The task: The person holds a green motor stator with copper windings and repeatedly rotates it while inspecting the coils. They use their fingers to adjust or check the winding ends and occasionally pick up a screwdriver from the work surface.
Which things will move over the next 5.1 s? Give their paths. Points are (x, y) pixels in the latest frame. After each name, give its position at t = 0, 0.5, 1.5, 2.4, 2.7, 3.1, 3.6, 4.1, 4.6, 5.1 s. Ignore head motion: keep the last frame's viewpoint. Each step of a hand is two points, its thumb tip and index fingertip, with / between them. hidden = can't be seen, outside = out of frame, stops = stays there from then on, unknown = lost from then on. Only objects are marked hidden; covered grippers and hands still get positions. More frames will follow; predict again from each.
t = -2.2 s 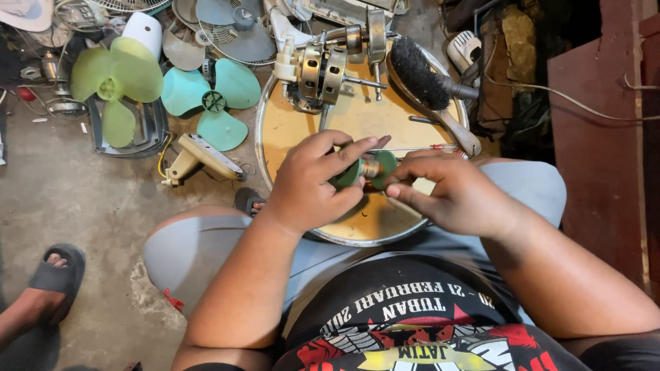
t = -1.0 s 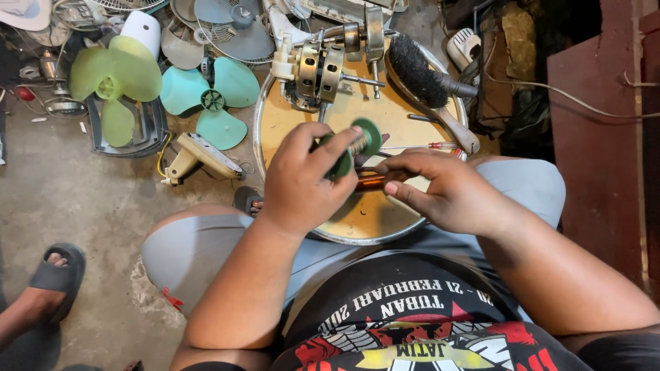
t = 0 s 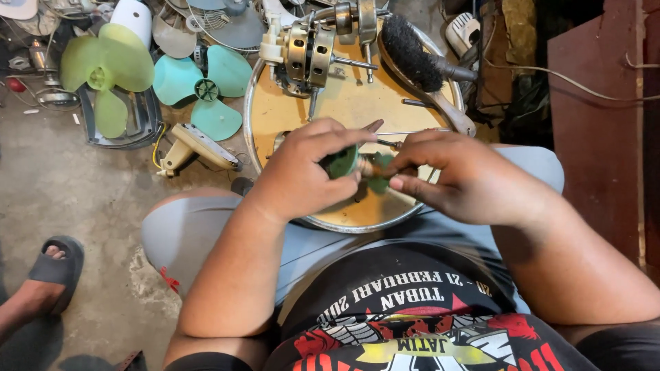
small green spool of copper wire: (363, 168) (358, 142) (350, 128) (357, 133) (364, 165) (356, 148) (366, 166) (348, 141) (368, 176) (353, 131)
left hand: (351, 171)/(374, 138) (352, 160)/(341, 123) (343, 143)/(335, 109) (353, 150)/(346, 120) (356, 173)/(375, 135) (349, 164)/(341, 133) (357, 178)/(370, 145) (346, 160)/(335, 121) (362, 183)/(377, 138) (351, 145)/(339, 120)
right hand: (392, 184)/(386, 179) (387, 160)/(379, 173) (357, 186)/(358, 190) (365, 176)/(364, 177) (388, 173)/(388, 167) (370, 172)/(365, 172) (384, 176)/(385, 176) (366, 157)/(370, 169) (383, 163)/(392, 164) (363, 182)/(357, 166)

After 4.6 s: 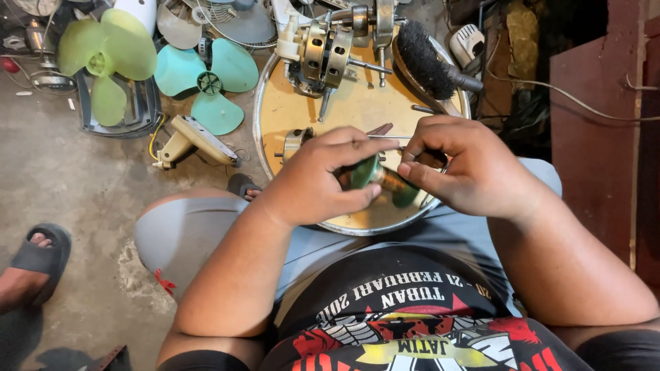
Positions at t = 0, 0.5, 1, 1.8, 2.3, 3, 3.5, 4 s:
small green spool of copper wire: (384, 178) (369, 133) (392, 190) (380, 169) (380, 143) (387, 193) (363, 137) (380, 194)
left hand: (376, 185)/(395, 140) (366, 147)/(356, 120) (382, 200)/(391, 167) (370, 175)/(392, 129) (377, 159)/(360, 122) (384, 174)/(396, 153) (371, 144)/(344, 123) (379, 172)/(382, 154)
right hand: (399, 166)/(408, 168) (375, 184)/(370, 168) (399, 161)/(403, 167) (397, 169)/(401, 172) (388, 160)/(383, 170) (401, 172)/(407, 173) (374, 181)/(366, 166) (393, 180)/(388, 182)

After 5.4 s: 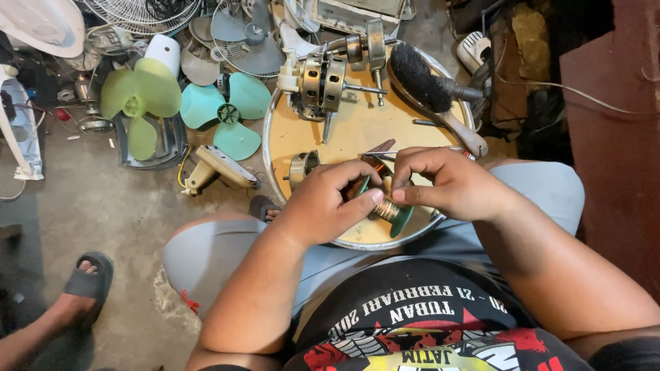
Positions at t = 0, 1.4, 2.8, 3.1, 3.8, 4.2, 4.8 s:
small green spool of copper wire: (384, 207) (348, 161) (366, 193) (369, 201) (360, 177) (371, 209) (356, 161)
left hand: (378, 194)/(381, 177) (327, 150)/(330, 142) (368, 182)/(371, 162) (361, 176)/(371, 170) (367, 174)/(363, 158) (372, 188)/(372, 179) (363, 155)/(344, 140)
right hand: (392, 198)/(391, 198) (363, 208)/(356, 200) (384, 189)/(387, 187) (379, 184)/(377, 191) (376, 202)/(379, 196) (380, 188)/(380, 195) (376, 200)/(370, 187)

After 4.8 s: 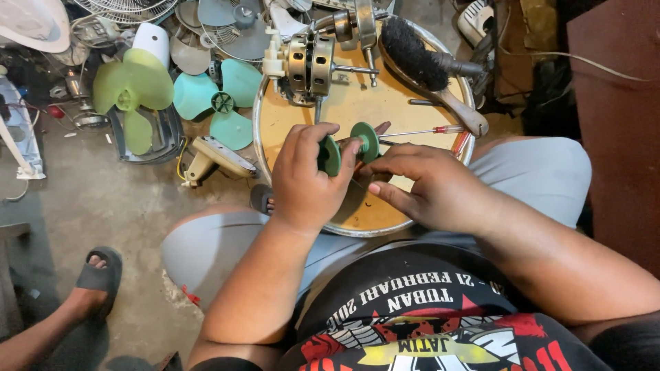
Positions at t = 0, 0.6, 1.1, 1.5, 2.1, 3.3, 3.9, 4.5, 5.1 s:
small green spool of copper wire: (348, 148) (375, 196) (341, 147) (364, 180) (363, 151) (372, 185) (388, 174) (425, 171) (441, 144)
left hand: (354, 142)/(333, 126) (370, 169)/(374, 162) (340, 141)/(315, 133) (378, 168)/(364, 151) (350, 152)/(339, 139) (375, 188)/(375, 155) (387, 183)/(370, 156) (441, 224)/(382, 121) (418, 189)/(418, 178)
right hand: (370, 188)/(363, 175) (377, 178)/(377, 186) (359, 196)/(355, 178) (383, 179)/(393, 176) (370, 172)/(362, 173) (402, 195)/(395, 190) (435, 152)/(402, 124) (459, 190)/(449, 141) (457, 174)/(462, 127)

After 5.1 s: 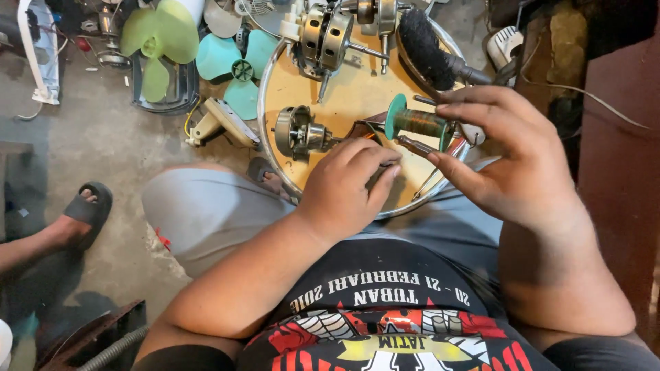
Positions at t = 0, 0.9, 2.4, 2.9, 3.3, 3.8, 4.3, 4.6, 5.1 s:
small green spool of copper wire: (421, 123) (424, 124) (410, 171) (394, 122) (405, 139) (388, 176) (405, 129) (399, 182) (390, 136)
left hand: (394, 167)/(397, 157) (392, 160)/(399, 155) (384, 157)/(390, 155) (379, 154)/(389, 140) (376, 157)/(378, 153) (367, 158)/(373, 161) (386, 160)/(388, 155) (386, 168)/(384, 169) (383, 153)/(392, 131)
right hand: (430, 155)/(442, 109) (443, 158)/(464, 105) (438, 179)/(416, 147) (409, 149)/(424, 107) (427, 151)/(405, 125) (411, 187)/(400, 148) (411, 151)/(416, 108) (423, 201)/(407, 149) (418, 168)/(423, 110)

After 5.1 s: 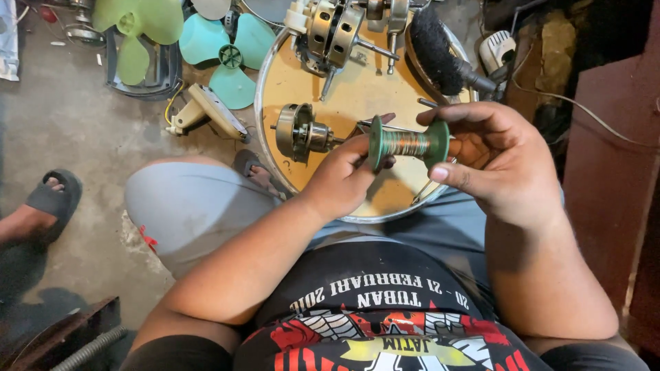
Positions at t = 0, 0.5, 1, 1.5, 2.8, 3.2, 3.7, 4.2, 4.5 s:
small green spool of copper wire: (406, 143) (420, 125) (408, 170) (414, 129) (397, 140) (400, 149) (399, 141) (397, 173) (391, 178)
left hand: (391, 158)/(402, 135) (389, 158)/(394, 153) (383, 150)/(390, 149) (391, 155)/(394, 150) (383, 176)/(377, 115) (282, 146)/(326, 52) (381, 168)/(390, 139) (382, 187)/(399, 142) (374, 193)/(389, 148)
right hand: (434, 178)/(443, 118) (428, 149)/(435, 109) (441, 194)/(432, 139) (419, 152)/(428, 111) (434, 157)/(420, 103) (420, 167)/(418, 115) (415, 162)/(422, 122) (404, 175)/(409, 177) (402, 174)/(406, 180)

